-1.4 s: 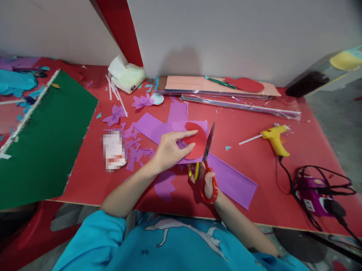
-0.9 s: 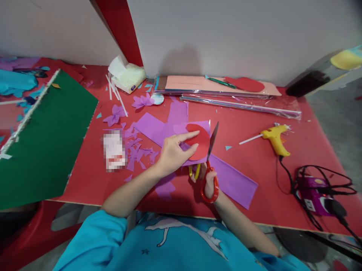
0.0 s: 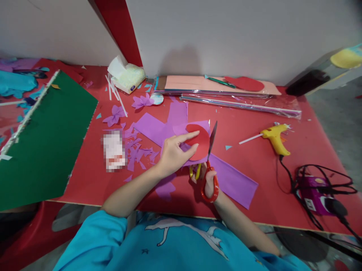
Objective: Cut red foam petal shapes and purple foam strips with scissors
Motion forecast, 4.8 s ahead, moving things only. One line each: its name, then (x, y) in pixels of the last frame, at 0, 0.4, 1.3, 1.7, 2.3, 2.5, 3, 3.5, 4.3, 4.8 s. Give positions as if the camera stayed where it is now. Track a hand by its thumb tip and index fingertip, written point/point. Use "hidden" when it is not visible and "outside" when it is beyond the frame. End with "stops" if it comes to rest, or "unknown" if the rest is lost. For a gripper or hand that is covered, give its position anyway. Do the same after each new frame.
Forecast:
scissors with red and yellow handles: (207, 160) (207, 160) (205, 160) (202, 160) (195, 160) (196, 160) (199, 160) (203, 160) stops
red petal template: (197, 142) (197, 142) (194, 141) (187, 138) (174, 135) (175, 135) (186, 139) (193, 141) stops
small purple foam piece: (193, 143) (192, 143) (190, 142) (183, 143) (172, 139) (172, 139) (182, 143) (188, 142) stops
left hand: (196, 145)/(198, 132) (196, 144)/(198, 132) (193, 143)/(196, 132) (185, 142)/(192, 130) (171, 138)/(179, 127) (174, 139)/(179, 125) (183, 143)/(189, 129) (189, 145)/(196, 130) stops
right hand: (214, 171)/(193, 168) (214, 169)/(196, 170) (208, 166)/(197, 175) (202, 166)/(197, 179) (197, 169)/(189, 175) (205, 170)/(189, 173) (207, 178)/(188, 170) (211, 175)/(190, 169) (212, 175)/(193, 170) (213, 175)/(194, 172)

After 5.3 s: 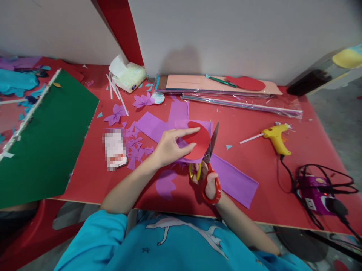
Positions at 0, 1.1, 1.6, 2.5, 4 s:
red petal template: (197, 141) (192, 139) (193, 140) (192, 141) (189, 141)

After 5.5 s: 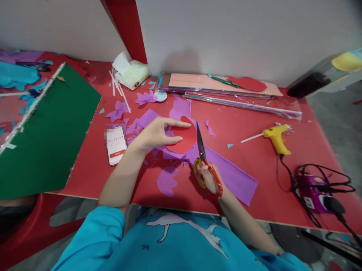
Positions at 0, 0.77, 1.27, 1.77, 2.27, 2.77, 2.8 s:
red petal template: (183, 135) (174, 135) (178, 137) (185, 142) (189, 141) stops
small purple foam piece: (179, 139) (172, 137) (175, 139) (181, 144) (185, 143) stops
left hand: (181, 139)/(190, 126) (174, 139)/(183, 126) (177, 140)/(186, 126) (182, 144)/(193, 131) (187, 144)/(196, 130) stops
right hand: (202, 165)/(201, 175) (217, 157)/(194, 168) (212, 171)/(187, 168) (209, 171)/(188, 166) (212, 171)/(191, 166) (213, 171)/(194, 170) (213, 171)/(194, 170)

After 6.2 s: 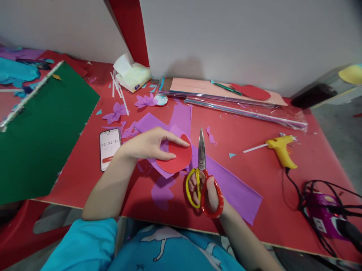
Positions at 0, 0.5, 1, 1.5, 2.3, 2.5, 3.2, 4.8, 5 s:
red petal template: (176, 154) (177, 153) (178, 151) (182, 155) (186, 155) (186, 155) (185, 156) (179, 159) (179, 160)
small purple foam piece: (172, 156) (172, 155) (173, 154) (178, 157) (181, 158) (181, 158) (180, 159) (175, 161) (175, 161)
left hand: (172, 156)/(188, 146) (171, 155)/(188, 145) (174, 154)/(189, 143) (179, 157)/(193, 145) (183, 157)/(195, 144) (183, 157)/(195, 144) (182, 157)/(195, 145) (176, 159)/(194, 149) (176, 160)/(194, 150)
right hand: (210, 177)/(194, 185) (218, 175)/(192, 179) (212, 184)/(189, 177) (213, 184)/(193, 182) (216, 186)/(198, 186) (217, 186)/(199, 187) (213, 184)/(202, 189) (213, 178)/(197, 186) unknown

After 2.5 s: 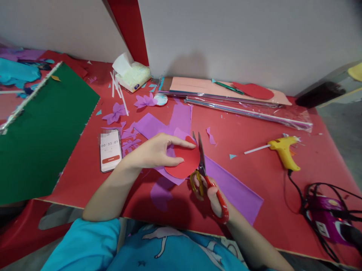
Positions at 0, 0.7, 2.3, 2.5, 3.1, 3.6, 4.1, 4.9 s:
red petal template: (184, 158) (183, 159) (177, 162) (177, 162) (179, 164) stops
small purple foam piece: (179, 161) (178, 162) (173, 164) (173, 164) (174, 166) stops
left hand: (181, 159)/(194, 147) (180, 160)/(194, 147) (174, 162)/(192, 152) (174, 163)/(192, 153) (175, 165)/(193, 154) stops
right hand: (215, 189)/(198, 189) (212, 187)/(201, 192) (212, 181)/(196, 188) unknown

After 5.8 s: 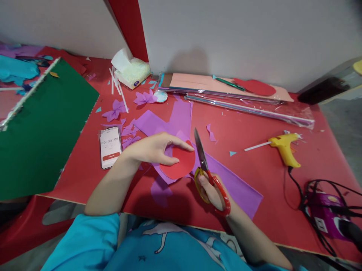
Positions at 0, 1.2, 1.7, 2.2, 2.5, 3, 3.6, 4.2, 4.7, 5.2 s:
scissors with red and yellow handles: (204, 169) (217, 161) (218, 161) (224, 157) (210, 162) (198, 167) (201, 161) (199, 166) (204, 161) (207, 162)
red petal template: (179, 160) (189, 167) (195, 161) (196, 164) (187, 173) (180, 182) (180, 170) (179, 174) (182, 168) (182, 168)
small purple foam piece: (175, 162) (183, 167) (190, 164) (191, 167) (183, 175) (176, 185) (177, 175) (176, 178) (179, 173) (180, 172)
left hand: (174, 160)/(194, 151) (187, 163)/(198, 163) (192, 158)/(202, 157) (182, 162)/(188, 158) (175, 162)/(178, 149) (184, 170)/(185, 171) (177, 161)/(176, 163) (178, 169)/(185, 168) (178, 163)/(186, 160) (177, 163)/(187, 167)
right hand: (198, 174)/(202, 186) (200, 169)/(202, 173) (200, 166)/(202, 171) (203, 164)/(207, 166) (196, 170)/(201, 174) (187, 176)/(195, 179) (190, 170)/(193, 172) (190, 173)/(190, 175) (191, 168)/(195, 170) (193, 168)/(195, 169)

